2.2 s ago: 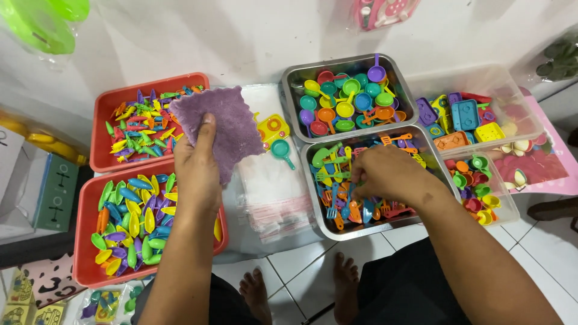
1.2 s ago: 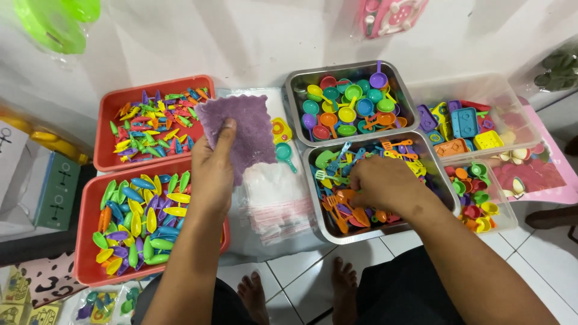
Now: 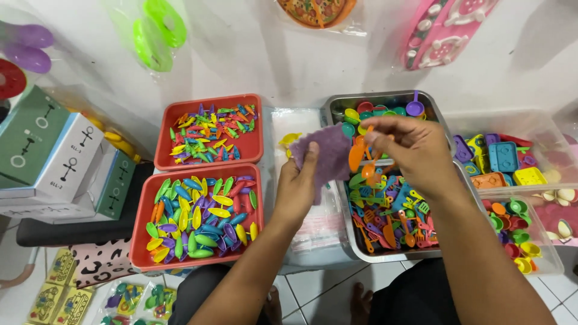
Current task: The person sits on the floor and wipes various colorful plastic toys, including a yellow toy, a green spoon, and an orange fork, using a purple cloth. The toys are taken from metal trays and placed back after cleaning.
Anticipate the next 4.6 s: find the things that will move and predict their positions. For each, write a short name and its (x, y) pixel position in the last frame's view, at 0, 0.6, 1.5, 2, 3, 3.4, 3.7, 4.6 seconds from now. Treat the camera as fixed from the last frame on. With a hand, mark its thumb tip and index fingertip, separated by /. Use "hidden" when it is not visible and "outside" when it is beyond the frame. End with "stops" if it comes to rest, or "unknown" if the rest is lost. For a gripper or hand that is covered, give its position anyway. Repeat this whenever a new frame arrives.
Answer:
purple cloth: (327, 155) (334, 161) (331, 160) (330, 166) (321, 156) (319, 152) (308, 141) (310, 148)
orange toy utensil set: (365, 158) (355, 159) (354, 163) (350, 162) (342, 147) (338, 145) (346, 126) (334, 139)
left hand: (315, 151)/(329, 165) (343, 173)/(342, 160) (334, 164)/(334, 153) (343, 167)/(337, 157) (330, 152)/(328, 154) (323, 154)/(324, 158) (308, 139)/(314, 145) (316, 151)/(318, 158)
right hand: (363, 141)/(360, 127) (350, 143)/(348, 130) (350, 163)/(329, 141) (350, 154)/(350, 141) (348, 150)/(355, 143) (342, 157)/(346, 146) (354, 144)/(355, 141) (335, 155)/(339, 136)

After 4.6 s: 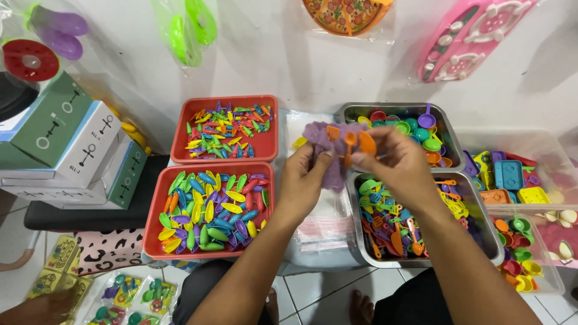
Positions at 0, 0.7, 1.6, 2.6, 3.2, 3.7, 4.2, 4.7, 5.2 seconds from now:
purple cloth: (329, 152) (332, 153) (332, 156) (344, 162) (334, 158) (274, 136) (340, 161) (346, 173) (384, 157)
orange toy utensil set: (352, 144) (367, 160) (360, 159) (370, 171) (359, 150) (347, 181) (330, 179) (314, 176) (299, 174)
left hand: (334, 155)/(336, 162) (329, 145)/(334, 157) (346, 161)/(341, 161) (351, 166)/(344, 177) (349, 156)/(341, 166) (244, 115)/(276, 117) (331, 159)/(328, 156) (339, 163)/(338, 159) (223, 126)/(224, 119)
right hand: (352, 161)/(357, 143) (368, 159)/(367, 153) (357, 162)/(357, 145) (362, 158)/(359, 140) (362, 150)/(367, 140) (355, 172)/(351, 166) (343, 166)/(344, 154) (352, 167)/(359, 159) (382, 153)/(399, 148)

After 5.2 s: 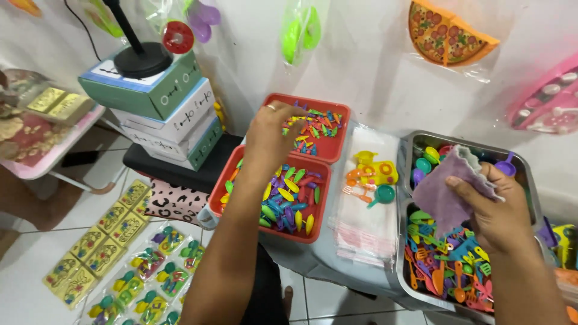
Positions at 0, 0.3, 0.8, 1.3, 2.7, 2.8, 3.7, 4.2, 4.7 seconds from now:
purple cloth: (452, 190) (446, 186) (447, 188) (409, 184) (412, 201) (413, 202) (433, 175) (414, 186) (422, 183)
left hand: (305, 121)/(307, 115) (287, 135)/(294, 129) (284, 115)/(289, 114) (401, 183)/(403, 176) (409, 191)/(396, 169) (407, 192)/(393, 169) (389, 165)/(388, 160) (403, 178)/(396, 162) (403, 181)/(394, 168)
right hand: (450, 185)/(471, 184) (445, 181)/(464, 184) (446, 179)/(459, 180) (440, 177)/(419, 175) (425, 193)/(411, 184) (424, 192)/(413, 183) (460, 166)/(450, 160) (412, 180)/(416, 165) (418, 183)/(421, 171)

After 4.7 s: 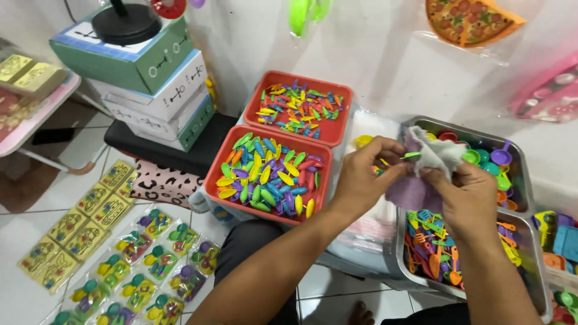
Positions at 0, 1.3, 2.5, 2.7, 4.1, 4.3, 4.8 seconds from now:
purple cloth: (426, 170) (459, 160) (454, 166) (450, 165) (432, 181) (415, 182) (416, 209)
small green toy vegetable piece: (408, 157) (376, 185) stops
blue toy vegetable piece: hidden hidden (279, 188) (278, 185) (405, 161) (401, 164) (407, 165)
left hand: (411, 167)/(402, 153) (331, 155)/(336, 150) (280, 200)/(288, 179) (280, 198)/(283, 184) (415, 172)/(412, 147) (416, 175)/(410, 148) (419, 181)/(417, 161)
right hand: (422, 169)/(426, 157) (470, 155)/(478, 145) (462, 156)/(465, 145) (459, 157)/(465, 150) (462, 176)/(430, 162) (418, 186)/(416, 165) (435, 183)/(408, 187)

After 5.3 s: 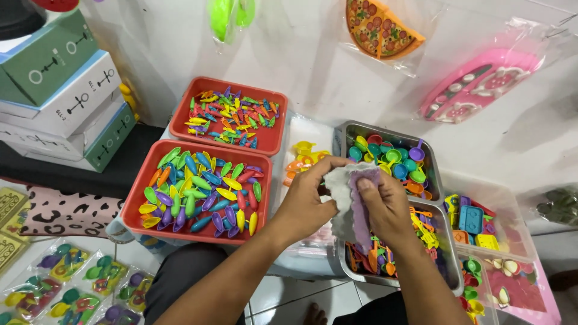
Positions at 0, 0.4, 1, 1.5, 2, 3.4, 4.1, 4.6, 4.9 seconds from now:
purple cloth: (353, 200) (348, 187) (345, 179) (349, 194) (359, 187) (357, 184) (355, 179) (372, 174) (358, 181)
blue toy vegetable piece: (342, 169) (346, 169) (339, 160) (346, 171) (352, 163) (359, 164) (354, 164) (340, 167) (351, 179)
left hand: (343, 202)/(354, 166) (345, 184)/(340, 154) (338, 166)/(327, 160) (360, 186)/(346, 169) (361, 190)/(354, 174) (352, 188)/(349, 166) (347, 167)/(350, 150) (336, 165)/(336, 153) (342, 169)/(343, 156)
right hand: (365, 182)/(354, 189) (355, 184)/(353, 167) (356, 171)/(354, 163) (358, 182)/(347, 179) (369, 177)/(360, 163) (364, 179)/(360, 169) (368, 173)/(361, 162) (385, 167)/(374, 165) (362, 176)/(362, 167)

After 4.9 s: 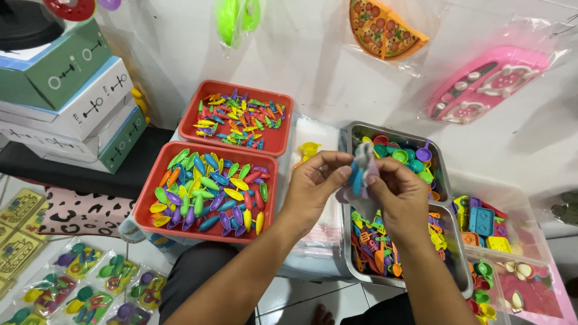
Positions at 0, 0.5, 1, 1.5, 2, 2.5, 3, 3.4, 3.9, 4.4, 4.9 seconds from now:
purple cloth: (363, 181) (357, 179) (404, 176) (370, 182) (352, 183) (349, 187) (351, 198) (361, 209) (381, 168) (345, 126) (345, 126)
blue toy vegetable piece: (357, 179) (350, 178) hidden hidden hidden hidden hidden hidden (311, 188) stops
left hand: (348, 168)/(348, 156) (349, 170)/(343, 155) (317, 181)/(328, 172) (362, 174)/(367, 161) (358, 179)/(356, 170) (357, 182)/(348, 168) (354, 186)/(361, 178) (365, 202)/(358, 186) (326, 207)/(328, 186) (312, 239)/(315, 236) (302, 208)/(312, 210)
right hand: (367, 176)/(367, 167) (362, 170)/(353, 176) (419, 152)/(396, 156) (376, 173)/(367, 163) (341, 212)/(352, 157) (360, 187)/(359, 178) (359, 193)/(359, 186) (364, 199)/(365, 184) (392, 157)/(390, 152) (323, 190)/(320, 180) (323, 189)/(321, 182)

